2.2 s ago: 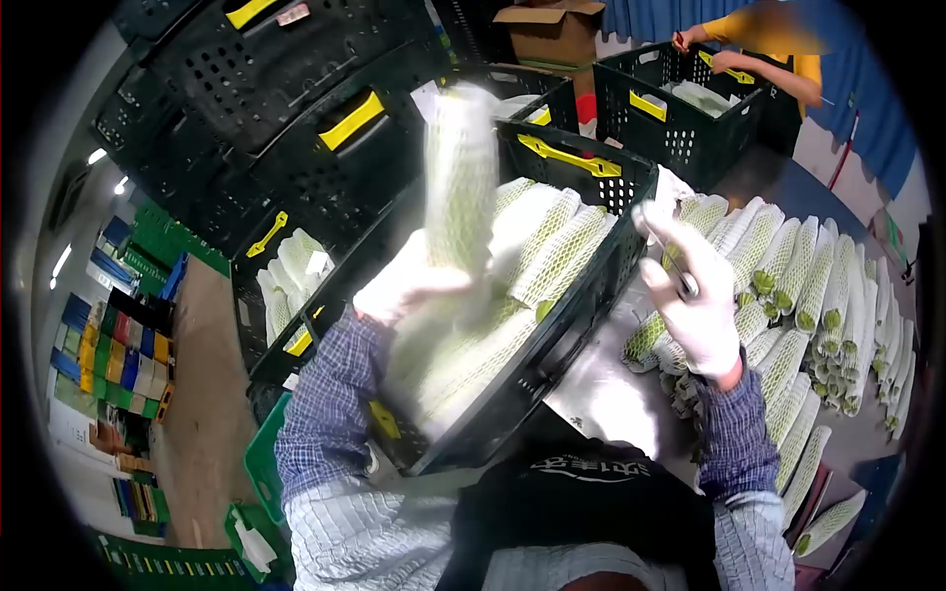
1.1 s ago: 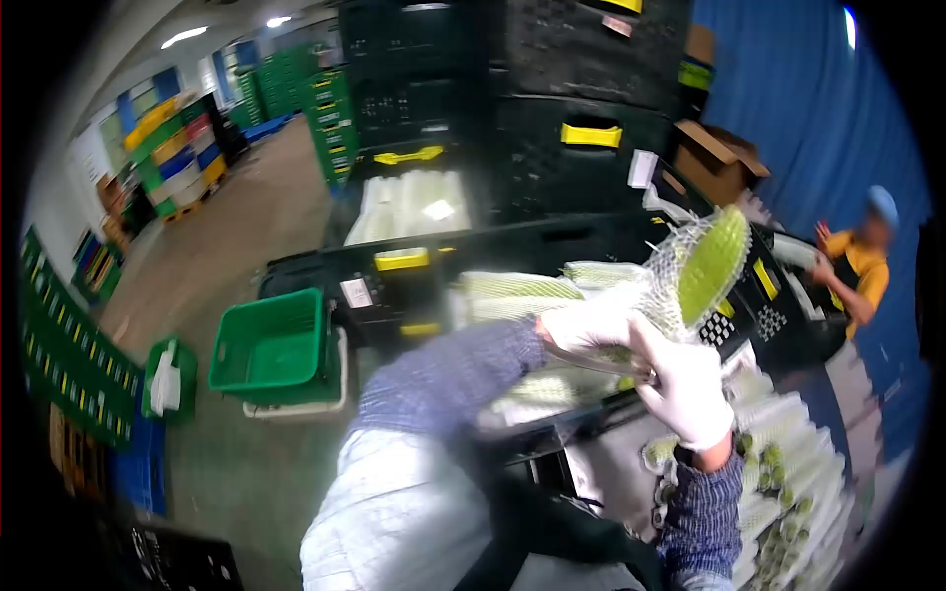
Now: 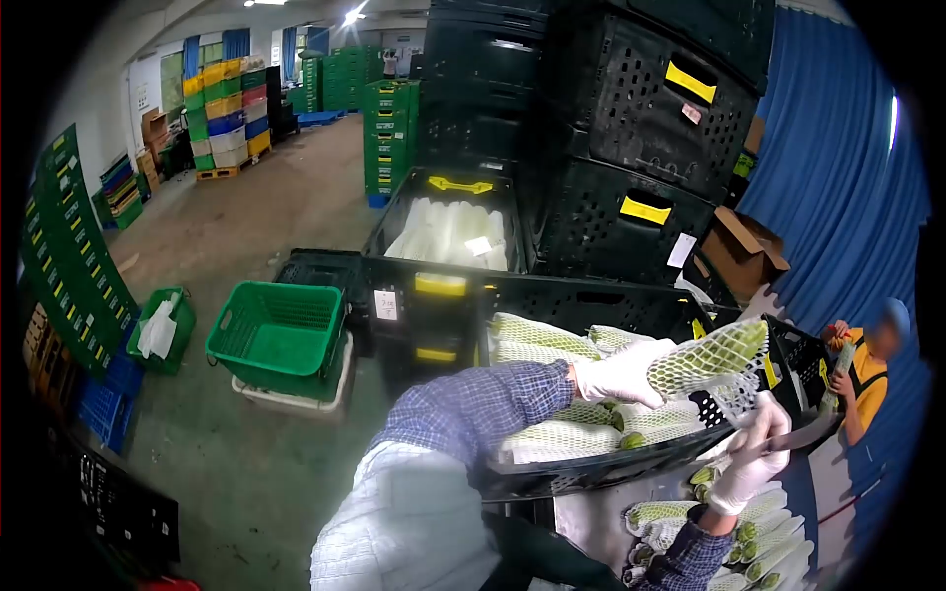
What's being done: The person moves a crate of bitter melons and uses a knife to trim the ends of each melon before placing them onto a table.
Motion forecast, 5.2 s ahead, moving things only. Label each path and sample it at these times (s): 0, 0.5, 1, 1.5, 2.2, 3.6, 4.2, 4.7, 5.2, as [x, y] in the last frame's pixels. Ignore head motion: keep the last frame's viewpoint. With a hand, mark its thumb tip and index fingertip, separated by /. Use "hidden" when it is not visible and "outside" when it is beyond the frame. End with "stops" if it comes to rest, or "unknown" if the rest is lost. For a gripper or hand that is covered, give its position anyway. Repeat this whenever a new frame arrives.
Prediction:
curved-blade knife: [791, 437] [808, 429] [800, 457] [697, 455] [692, 453] [682, 458] [777, 452] [735, 434] [699, 433]
bitter melon in foam net: [698, 361] [702, 406] [701, 412] [709, 402] [699, 405] [700, 419] [698, 431] [688, 422] [673, 335]
left hand: [662, 405]/[686, 364] [653, 427]/[684, 388] [658, 422]/[695, 383] [674, 432]/[701, 387] [664, 422]/[696, 379] [653, 428]/[679, 387] [640, 418]/[678, 384] [683, 361]/[714, 333] [671, 376]/[680, 350]
right hand: [759, 412]/[762, 398] [769, 414]/[778, 395] [761, 427]/[768, 414] [699, 438]/[716, 415] [704, 432]/[725, 410] [698, 455]/[725, 434] [754, 455]/[761, 443] [699, 468]/[691, 411] [678, 425]/[705, 378]

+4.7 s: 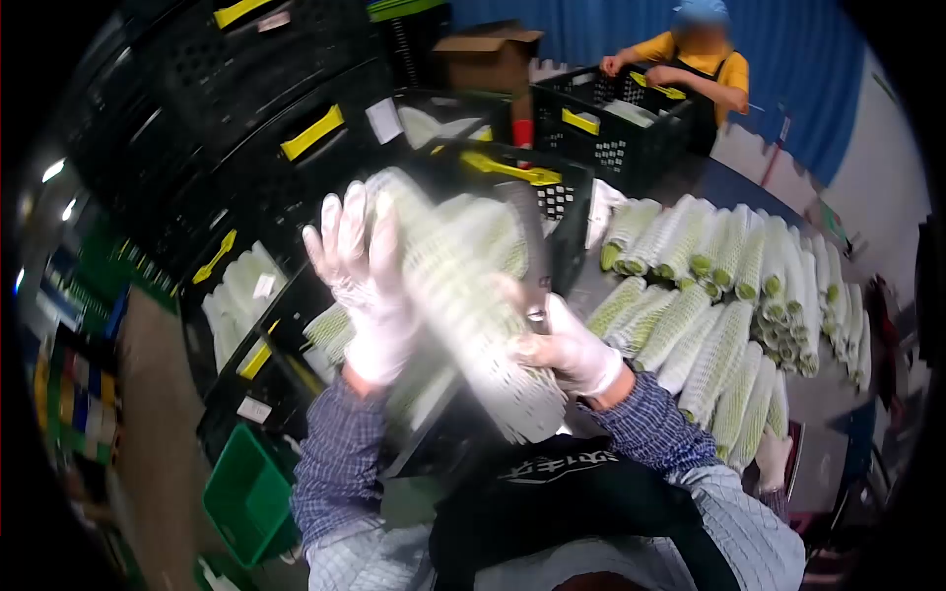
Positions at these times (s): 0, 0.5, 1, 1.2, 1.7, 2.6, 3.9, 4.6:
curved-blade knife: [532, 259] [484, 301] [423, 211] [530, 162] [366, 379] [555, 174] [781, 429] [750, 385]
bitter melon in foam net: [461, 303] [403, 232] [418, 258] [403, 271] [409, 237] [450, 324] [735, 397] [735, 397]
left hand: [410, 243]/[387, 201] [393, 283]/[395, 238] [434, 335]/[424, 258] [424, 348]/[416, 260] [438, 316]/[444, 254] [454, 285]/[454, 247] [425, 298]/[412, 264] [423, 253]/[408, 239]
right hand: [508, 349]/[465, 279] [459, 310]/[427, 249] [492, 199]/[458, 155] [536, 163]/[529, 138] [422, 284]/[415, 259] [528, 234]/[510, 226] [773, 433]/[788, 424] [749, 392]/[757, 352]

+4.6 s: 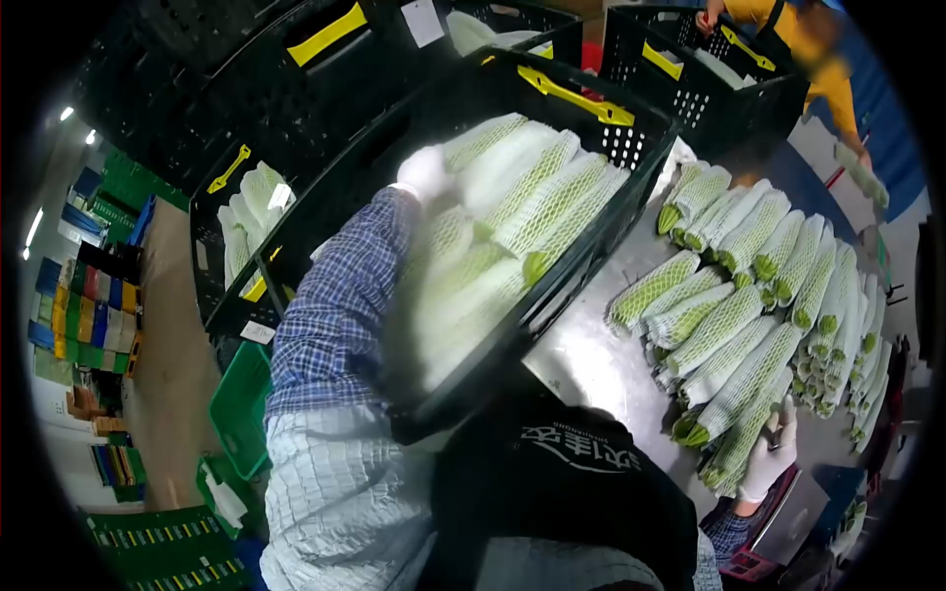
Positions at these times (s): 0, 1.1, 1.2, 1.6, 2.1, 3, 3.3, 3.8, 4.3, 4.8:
curved-blade knife: [773, 428] [748, 399] [741, 379] [680, 332] [378, 401] [452, 401] [502, 424] [531, 425] [733, 314] [710, 276]
bitter melon in foam net: [476, 143] [413, 58] [373, 71] [449, 132] [447, 135] [549, 283] [519, 272] [535, 283] [574, 311] [576, 302]
left hand: [458, 180]/[442, 161] [379, 122]/[421, 97] [396, 144]/[426, 98] [472, 277]/[474, 177] [475, 344]/[514, 222] [467, 235]/[471, 198] [450, 235]/[442, 184] [446, 224]/[437, 166] [453, 237]/[451, 172] [451, 232]/[451, 169]
right hand: [769, 434]/[792, 398] [748, 398]/[758, 372] [743, 368]/[751, 343] [668, 293]/[695, 226] [452, 290]/[449, 248] [504, 356]/[475, 337] [548, 354]/[538, 346] [583, 355]/[569, 335] [642, 349]/[662, 285] [644, 326]/[656, 273]

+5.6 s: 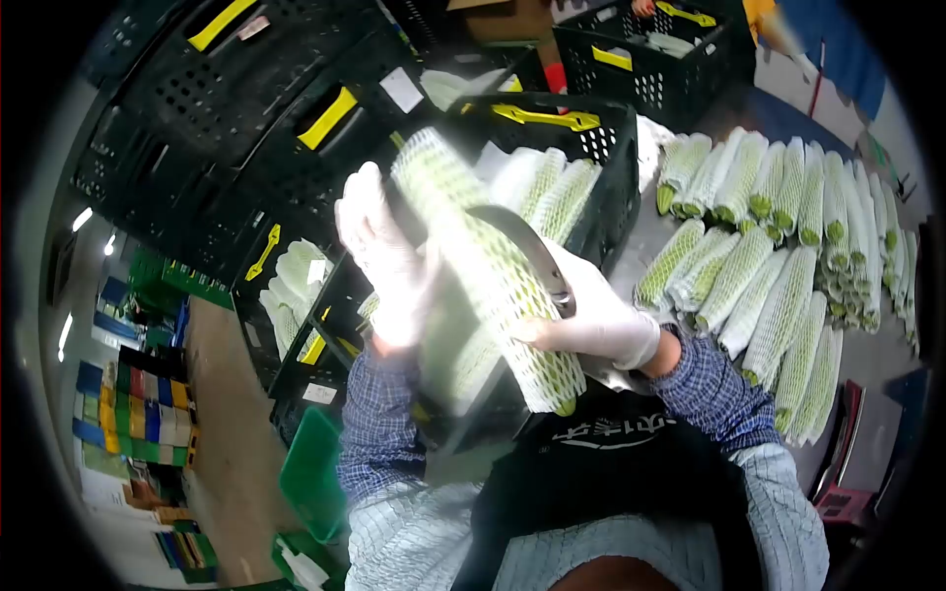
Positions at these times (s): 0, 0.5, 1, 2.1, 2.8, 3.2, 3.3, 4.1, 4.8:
curved-blade knife: [532, 251] [601, 236] [481, 219] [615, 175] [479, 271] [708, 348] [739, 359] [837, 397] [797, 342]
bitter melon in foam net: [488, 273] [393, 222] [485, 255] [412, 271] [488, 274] [753, 316] [797, 341] [797, 349] [797, 349]
left hand: [427, 214]/[376, 169] [443, 293]/[421, 214] [484, 342]/[478, 249] [437, 304]/[422, 235] [408, 228]/[499, 203] [479, 245]/[488, 205] [468, 238]/[477, 205] [453, 242]/[441, 232] [540, 234]/[526, 220]
right hand: [518, 332]/[505, 227] [564, 221]/[550, 181] [566, 201]/[520, 153] [617, 198]/[611, 177] [509, 348]/[504, 249] [753, 364]/[779, 297] [788, 369]/[828, 328] [828, 388]/[843, 382] [796, 331]/[801, 305]

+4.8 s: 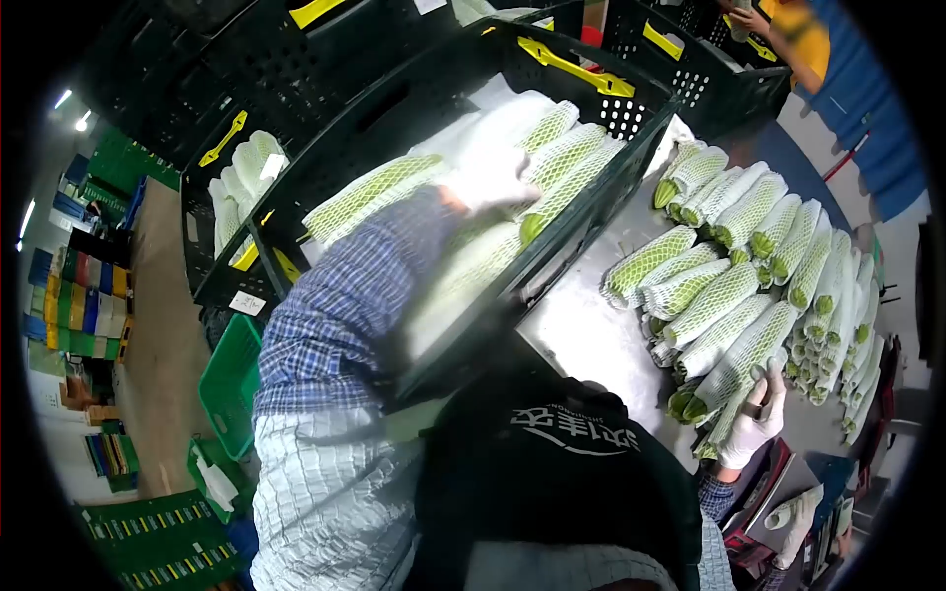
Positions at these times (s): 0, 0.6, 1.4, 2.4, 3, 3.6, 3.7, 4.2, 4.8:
curved-blade knife: [760, 396] [748, 409] [741, 394] [574, 215] [633, 66] [631, 192] [596, 213] [568, 318] [809, 205]
bitter melon in foam net: [503, 136] [510, 129] [512, 145] [467, 132] [474, 169] [402, 134] [396, 165] [365, 66] [504, 153]
left hand: [533, 188]/[520, 168] [543, 153]/[514, 156] [528, 162]/[515, 165] [411, 92]/[492, 102] [431, 111]/[476, 113] [234, 102]/[383, 41] [282, 91]/[368, 56] [423, 154]/[386, 71] [482, 161]/[445, 95]
right hand: [763, 386]/[776, 363] [752, 397]/[764, 379] [747, 377]/[755, 359] [643, 197]/[626, 121] [665, 112]/[660, 64] [523, 284]/[492, 201] [506, 313]/[470, 232] [540, 247]/[528, 197] [685, 211]/[657, 171]

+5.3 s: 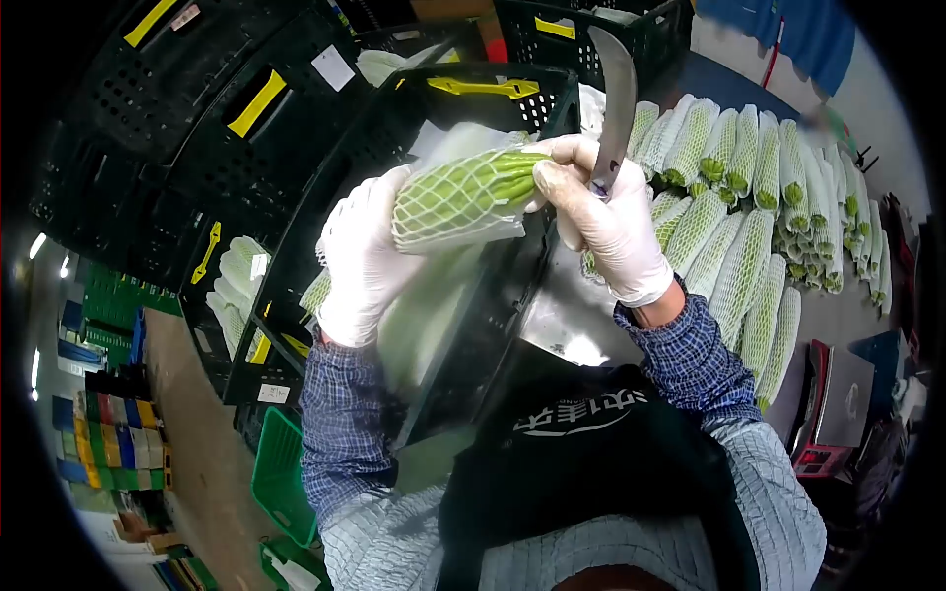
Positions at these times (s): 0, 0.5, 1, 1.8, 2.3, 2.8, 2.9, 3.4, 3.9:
curved-blade knife: [615, 115] [620, 121] [687, 172] [655, 136] [622, 126] [638, 122] [645, 121] [676, 106] [726, 139]
bitter melon in foam net: [458, 201] [480, 212] [490, 216] [446, 206] [398, 185] [406, 198] [410, 198] [449, 236] [469, 268]
left hand: [431, 228]/[412, 170] [442, 238]/[428, 181] [441, 226]/[404, 156] [396, 200]/[347, 176] [430, 261]/[399, 186] [430, 275]/[417, 190] [430, 277]/[419, 190] [389, 261]/[438, 213] [401, 288]/[433, 251]
right hand: [538, 168]/[524, 159] [554, 163]/[543, 175] [546, 256]/[525, 169] [550, 224]/[528, 160] [508, 218]/[473, 142] [520, 194]/[492, 147] [527, 193]/[501, 147] [555, 156]/[547, 115] [589, 153]/[572, 153]

